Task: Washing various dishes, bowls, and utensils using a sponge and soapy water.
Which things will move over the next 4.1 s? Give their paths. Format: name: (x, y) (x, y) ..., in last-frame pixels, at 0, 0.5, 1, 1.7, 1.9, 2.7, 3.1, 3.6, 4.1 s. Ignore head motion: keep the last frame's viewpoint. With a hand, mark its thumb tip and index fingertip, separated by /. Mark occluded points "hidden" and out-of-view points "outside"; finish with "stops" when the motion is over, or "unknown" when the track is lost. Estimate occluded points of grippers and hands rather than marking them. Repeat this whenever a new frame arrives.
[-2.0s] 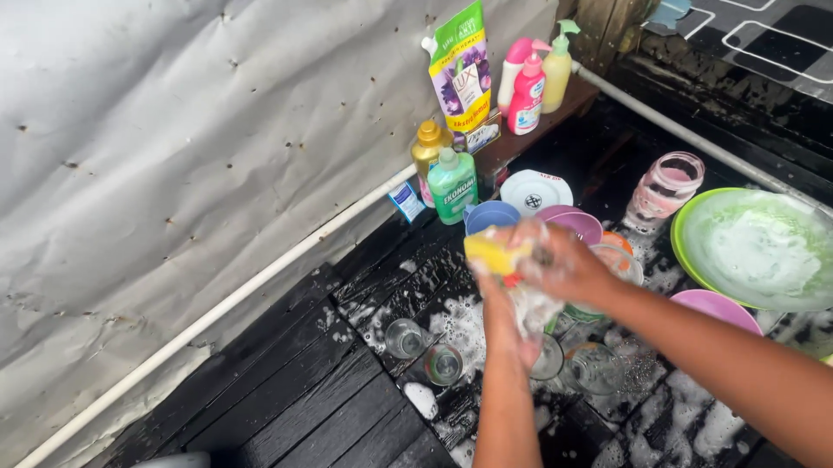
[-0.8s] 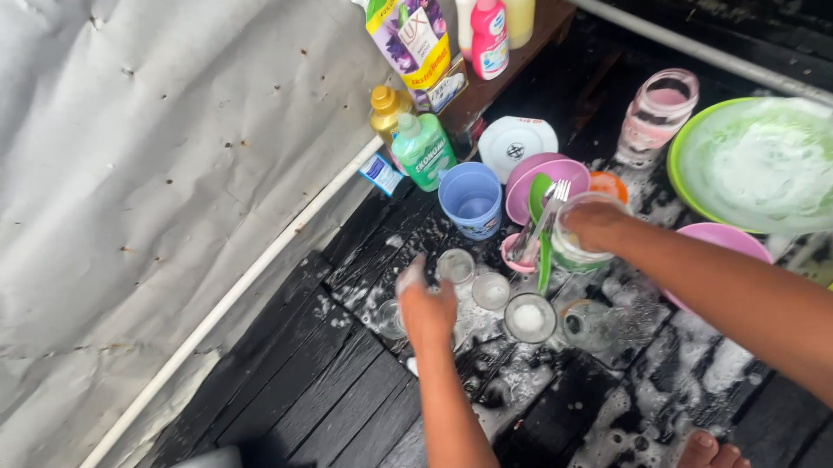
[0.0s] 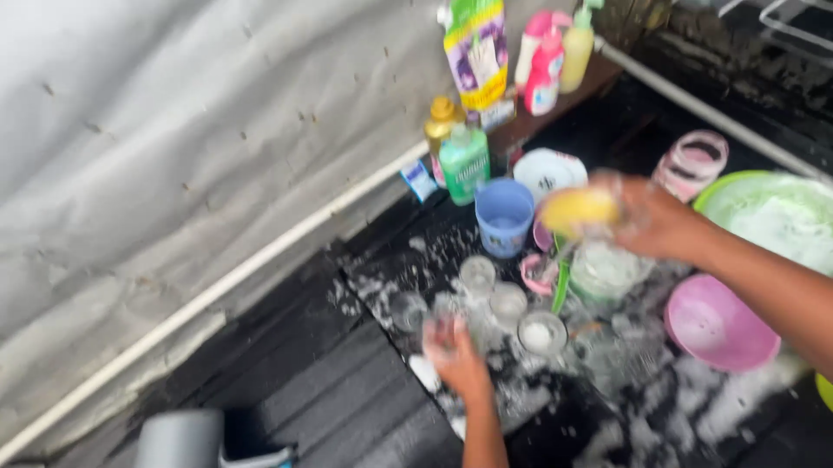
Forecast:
yellow sponge: (579, 211) (505, 226) (473, 243) (525, 235) (514, 230) (490, 217) (528, 215) (523, 233) (639, 231)
drinking glass with red and green print: (449, 330) (474, 245) (473, 235) (506, 227) (496, 222) (499, 249) (483, 244) (553, 270) (435, 268)
left hand: (461, 322)/(438, 321) (472, 226)/(467, 213) (428, 209)/(444, 212) (502, 206)/(505, 198) (478, 198)/(491, 196) (459, 218)/(480, 213) (474, 239)/(484, 203) (554, 250)/(571, 254) (451, 272)/(425, 256)
right hand: (581, 244)/(574, 212) (528, 232)/(495, 219) (525, 254)/(465, 237) (535, 250)/(518, 231) (538, 246)/(526, 232) (531, 260)/(492, 236) (543, 246)/(533, 218) (554, 221)/(537, 222) (642, 215)/(633, 215)

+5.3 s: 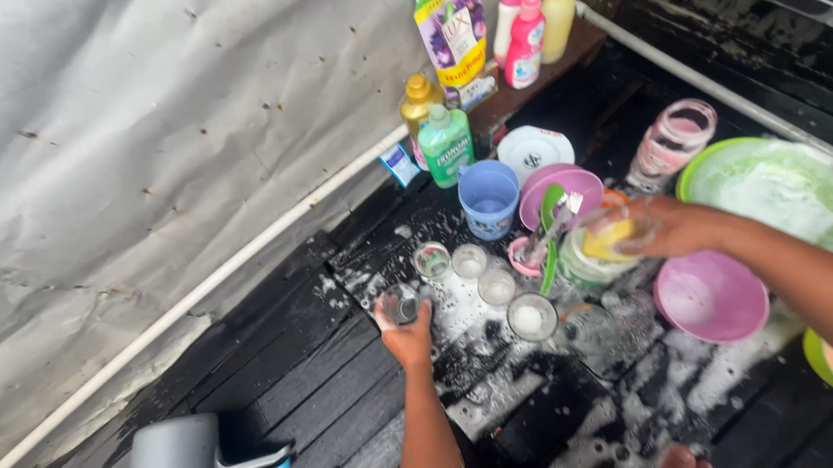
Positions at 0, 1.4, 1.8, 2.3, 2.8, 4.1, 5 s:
yellow sponge: (608, 239) (538, 272) (537, 275) (534, 287) (509, 269) (550, 247) (599, 255)
small clear drinking glass: (400, 307) (523, 275) (517, 272) (510, 279) (502, 273) (497, 269) (588, 319)
left hand: (433, 304)/(383, 295) (489, 246)/(507, 247) (492, 242)/(509, 239) (486, 248)/(503, 246) (466, 249)/(477, 244) (466, 251)/(470, 229) (564, 266)/(593, 268)
right hand: (619, 252)/(595, 231) (556, 301)/(528, 293) (559, 300)/(544, 296) (551, 302)/(537, 290) (548, 316)/(522, 284) (550, 268)/(534, 235) (576, 228)/(550, 246)

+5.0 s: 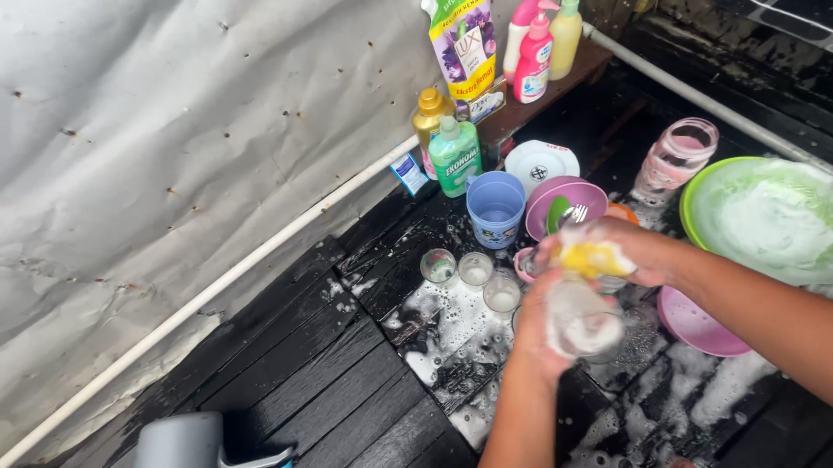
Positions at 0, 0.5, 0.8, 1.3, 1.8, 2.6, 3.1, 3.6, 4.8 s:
yellow sponge: (592, 257) (612, 239) (607, 244) (599, 253) (626, 181) (583, 159) (611, 208) (584, 152) (577, 259)
small clear drinking glass: (582, 319) (445, 344) (443, 329) (446, 328) stops
blue plastic jug: (496, 208) (496, 208) (496, 208) (494, 192) (513, 186) (549, 197) (574, 241) (553, 245) (526, 226)
left hand: (559, 269)/(586, 271) (455, 320)/(431, 301) (470, 320)/(439, 317) (492, 244)/(484, 201) (503, 244)/(507, 238) (529, 237)/(522, 244) (516, 259)/(482, 213) (524, 269)/(528, 224) (513, 231)/(507, 207)
right hand: (570, 232)/(545, 249) (608, 262)/(590, 232) (598, 268)/(569, 235) (610, 271)/(575, 239) (597, 209)/(607, 160) (547, 194)/(539, 161) (611, 193)/(589, 183) (557, 187)/(554, 138) (586, 298)/(585, 287)

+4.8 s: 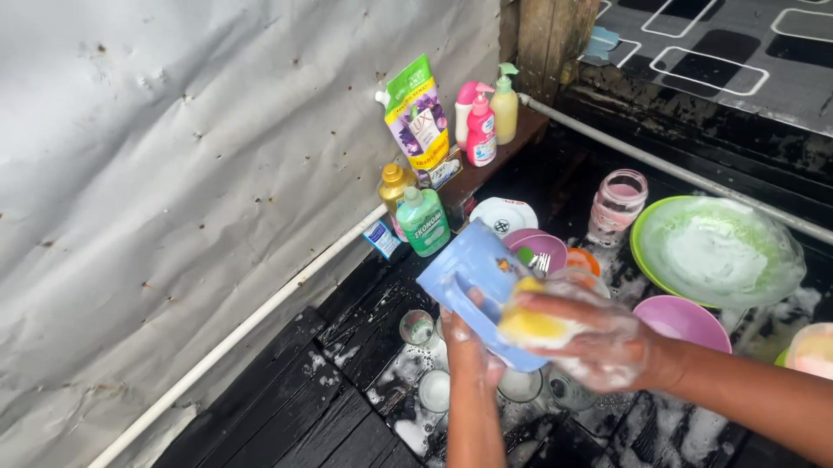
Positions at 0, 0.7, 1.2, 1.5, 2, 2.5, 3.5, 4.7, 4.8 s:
yellow sponge: (534, 321) (606, 230) hidden hidden hidden hidden (530, 330) (520, 253) (514, 250)
blue plastic jug: (485, 294) (534, 309) (534, 298) (543, 310) (546, 308) (547, 307) (469, 307) (506, 303) (510, 303)
left hand: (478, 295)/(472, 270) (557, 367)/(480, 268) (549, 343)/(569, 284) (478, 315)/(456, 280) (478, 298)/(466, 274) (467, 303)/(504, 280) (414, 314)/(440, 273) (454, 291)/(485, 273) (463, 284)/(484, 275)
right hand: (547, 357)/(542, 348) (638, 266)/(611, 243) (531, 311)/(522, 301) (559, 277)/(536, 277) (555, 294)/(535, 291) (580, 321)/(562, 315) (540, 305)/(518, 298) (584, 251)/(536, 253) (586, 245)/(538, 249)

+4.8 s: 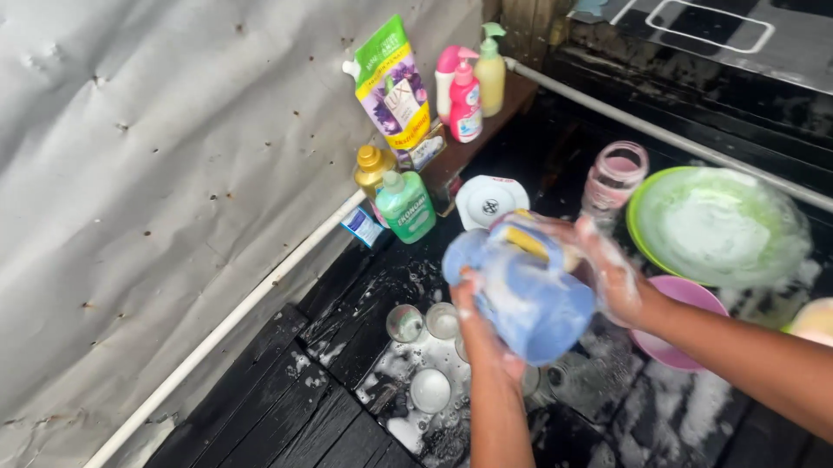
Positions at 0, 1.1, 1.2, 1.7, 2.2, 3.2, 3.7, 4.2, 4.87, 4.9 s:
yellow sponge: (526, 235) (471, 231) (471, 237) (613, 253) (629, 269) (658, 300) (659, 297) (647, 305) (660, 275) (659, 265)
blue plastic jug: (521, 292) (455, 269) (453, 271) (462, 269) stops
white plate with black emblem: (492, 205) (492, 205) (492, 205) (492, 205) (492, 205) (492, 205) (492, 205) (492, 205) (518, 201) (520, 201)
bunch of metal forks and spoons: (551, 248) (551, 248) (551, 248) (551, 248) (559, 262) (552, 271) (553, 277) (568, 309) stops
left hand: (469, 274)/(492, 262) (440, 267)/(435, 269) (450, 276)/(421, 281) (464, 283)/(414, 275) (529, 300)/(525, 278) (528, 293)/(525, 281) (526, 288)/(519, 281) (523, 219)/(512, 226) (504, 199)/(498, 204) (508, 192)/(501, 194)
right hand: (609, 231)/(552, 234) (455, 249)/(455, 232) (453, 259)/(458, 234) (624, 261)/(601, 234) (587, 305)/(573, 293) (671, 322)/(637, 285) (669, 320)/(644, 286) (654, 325)/(629, 289) (663, 295)/(647, 260) (664, 288)/(650, 251)

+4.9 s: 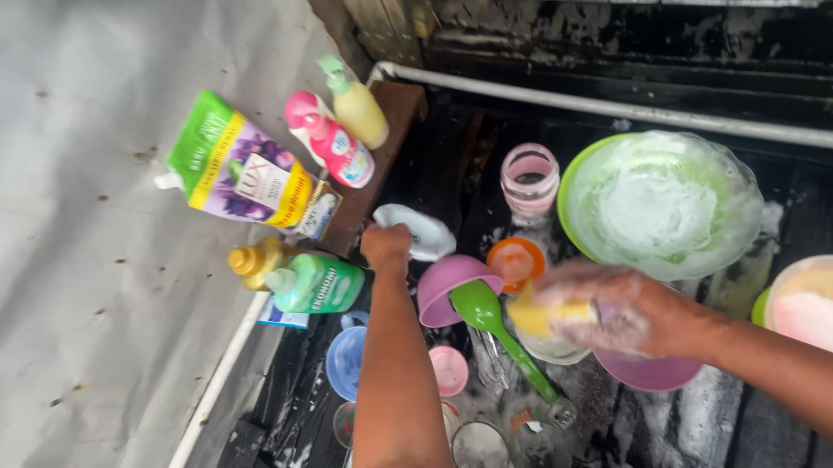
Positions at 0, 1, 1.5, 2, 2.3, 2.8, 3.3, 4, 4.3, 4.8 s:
yellow sponge: (547, 313) (453, 369) (591, 395) (597, 336) (601, 301) (526, 377) outside (498, 346) (498, 212) (488, 186)
white plate with black emblem: (415, 233) (434, 360) (488, 345) (559, 445) (541, 361) (485, 366) (491, 373) (448, 330) (418, 250) (451, 213)
left hand: (398, 231)/(394, 232) (378, 375)/(372, 356) (443, 365)/(423, 341) (519, 402)/(498, 351) (507, 370)/(480, 339) (484, 352)/(492, 326) (470, 340)/(472, 321) (423, 340)/(420, 321) (378, 255)/(350, 244) (462, 322)/(430, 256)
right hand: (559, 338)/(531, 301) (512, 413)/(455, 401) (549, 411)/(541, 331) (567, 410)/(529, 353) (584, 371)/(580, 303) (548, 433)/(521, 392) outside (480, 390)/(476, 332) (461, 243)/(460, 203) (464, 201)/(475, 179)

